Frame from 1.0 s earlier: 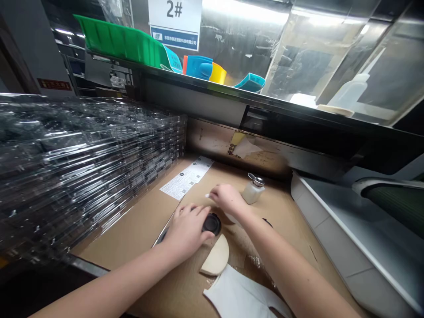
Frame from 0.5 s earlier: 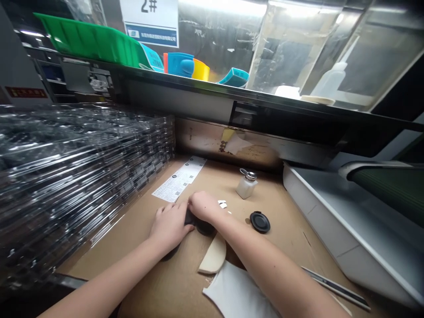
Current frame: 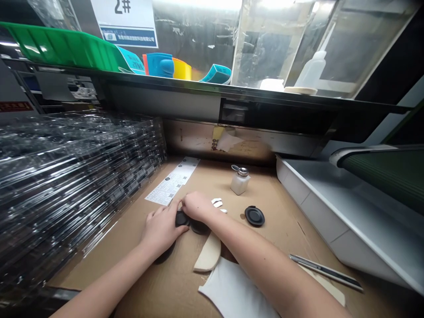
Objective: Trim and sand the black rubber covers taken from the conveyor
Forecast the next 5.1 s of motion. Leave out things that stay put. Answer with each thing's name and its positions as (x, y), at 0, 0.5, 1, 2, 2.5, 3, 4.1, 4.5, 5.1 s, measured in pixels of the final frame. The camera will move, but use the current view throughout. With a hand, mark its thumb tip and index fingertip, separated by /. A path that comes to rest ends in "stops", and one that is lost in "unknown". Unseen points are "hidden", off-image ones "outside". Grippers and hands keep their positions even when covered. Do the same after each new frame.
black rubber cover: hidden hidden outside outside outside outside outside outside (270, 265)
white wiping cloth: (218, 206) (227, 232) (280, 222) (255, 192) (260, 200) (277, 198) outside outside (295, 232)
left hand: (185, 224)/(183, 203) (185, 221)/(183, 204) (265, 218)/(256, 205) (251, 206)/(244, 193) (253, 207)/(248, 197) (291, 212)/(286, 197) (308, 247)/(305, 226) (352, 295)/(345, 281) (268, 243)/(279, 243)
right hand: (180, 210)/(184, 205) (207, 201)/(210, 194) (260, 200)/(262, 198) (258, 194)/(260, 192) (265, 201)/(266, 198) (283, 200)/(285, 198) outside outside (310, 233)/(310, 239)

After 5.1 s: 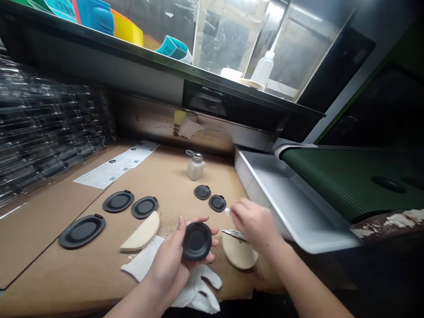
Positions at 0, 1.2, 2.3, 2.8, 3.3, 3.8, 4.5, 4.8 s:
black rubber cover: (197, 241) (193, 244) (191, 244) (189, 246) (186, 244) (194, 246) stops
white wiping cloth: (229, 212) (252, 217) stops
metal utility knife: (236, 234) (222, 230) (192, 241) (229, 231) (255, 232) stops
notched half-round sanding pad: (239, 252) (239, 252) (239, 252) (239, 252) (239, 252) (239, 252) (208, 239) (201, 267)
left hand: (193, 219)/(207, 220) (183, 227)/(192, 219) (178, 226)/(185, 220) (178, 223)/(189, 220) (188, 232)/(198, 222) (185, 224)/(199, 222) stops
right hand: (234, 211)/(235, 216) (226, 241)/(218, 222) (199, 251)/(194, 233) (228, 234)/(224, 225) unknown

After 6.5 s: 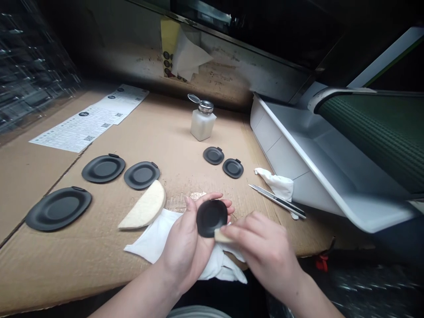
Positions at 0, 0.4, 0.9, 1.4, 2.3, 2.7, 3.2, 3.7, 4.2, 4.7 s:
black rubber cover: (212, 218) (213, 218) (212, 219) (213, 221) (229, 185) (226, 177) stops
black rubber cover: outside outside outside outside outside outside outside outside (266, 259) (209, 215)
white wiping cloth: (278, 185) (278, 185) (278, 185) (278, 185) (278, 185) (278, 185) (278, 185) (278, 185) (278, 185) (263, 169)
notched half-round sanding pad: (224, 236) (212, 230) (214, 212) (274, 196) (267, 217) stops
left hand: (194, 197)/(219, 196) (194, 197)/(220, 199) (196, 195)/(221, 196) (194, 196)/(223, 196) (209, 204)/(218, 219) (218, 208)/(221, 225) unknown
right hand: (235, 236)/(222, 232) (220, 237)/(212, 227) (227, 219)/(218, 209) (265, 197)/(270, 184) (234, 174)/(235, 179) (240, 160)/(247, 166) outside outside (284, 272)/(253, 205) (266, 170)/(262, 176)

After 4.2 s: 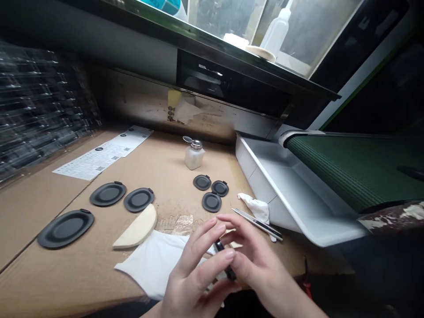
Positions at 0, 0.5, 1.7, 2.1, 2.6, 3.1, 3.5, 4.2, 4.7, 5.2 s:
black rubber cover: (225, 259) (192, 232) (196, 235) stops
white wiping cloth: (256, 208) (244, 195) (194, 219) (236, 194) (252, 206) stops
notched half-round sanding pad: (233, 238) (233, 238) (233, 238) (233, 238) (235, 235) (204, 250) (200, 260) (206, 225) (214, 229) (216, 221)
left hand: (227, 280)/(235, 257) (186, 219)/(195, 211) (193, 219)/(202, 214) (192, 218)/(202, 212) (187, 220)/(201, 215) (186, 218)/(204, 219) (186, 218)/(203, 219) stops
right hand: (229, 260)/(219, 219) (247, 195)/(244, 201) (199, 217)/(197, 221) (237, 194)/(238, 197) (231, 244)/(230, 224) (210, 257)/(199, 247) (209, 259)/(200, 249) (215, 236)/(206, 223) (221, 242)/(213, 231) (225, 228)/(217, 219)

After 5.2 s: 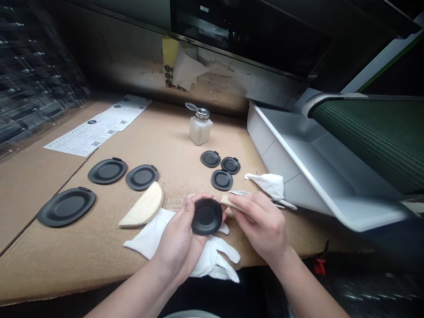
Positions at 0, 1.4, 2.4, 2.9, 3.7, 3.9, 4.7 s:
black rubber cover: (207, 216) (206, 218) (199, 226) (197, 221) (206, 217) (207, 219) (206, 213)
notched half-round sanding pad: (230, 202) (221, 222) (192, 190) (193, 207) (193, 231) (224, 229) (196, 217)
left hand: (196, 199)/(209, 198) (196, 199)/(214, 199) (194, 200)/(214, 196) (185, 199)/(212, 196) stops
right hand: (239, 209)/(230, 200) (238, 224)/(227, 221) (201, 200)/(198, 192) (203, 223)/(196, 210) (203, 244)/(192, 231) (227, 235)/(219, 226) (205, 227)/(197, 213)

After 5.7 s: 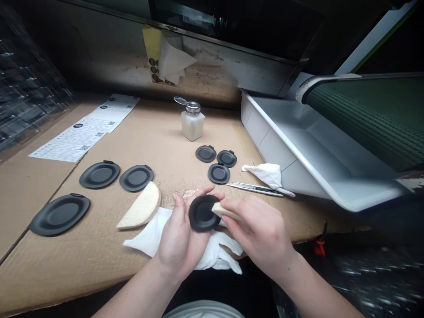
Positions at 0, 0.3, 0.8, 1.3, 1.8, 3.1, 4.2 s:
black rubber cover: (205, 213) (206, 212) (206, 211) (206, 214) (206, 217) (225, 226) (227, 223)
metal utility knife: (256, 189) (256, 189) (256, 189) (256, 189) (256, 189) (264, 215) (269, 195)
notched half-round sanding pad: (224, 212) (209, 221) (219, 201) (244, 198) (272, 212) stops
left hand: (183, 193)/(212, 186) (185, 194)/(211, 190) (187, 193)/(211, 190) (188, 193)/(210, 189) (187, 194)/(214, 187) (239, 239)/(236, 206) (240, 236)/(236, 205)
right hand: (231, 214)/(224, 207) (216, 231)/(209, 219) (222, 216)/(217, 204) (248, 208)/(242, 198) (216, 198)/(213, 203) (280, 220)/(267, 211) (275, 199)/(266, 197)

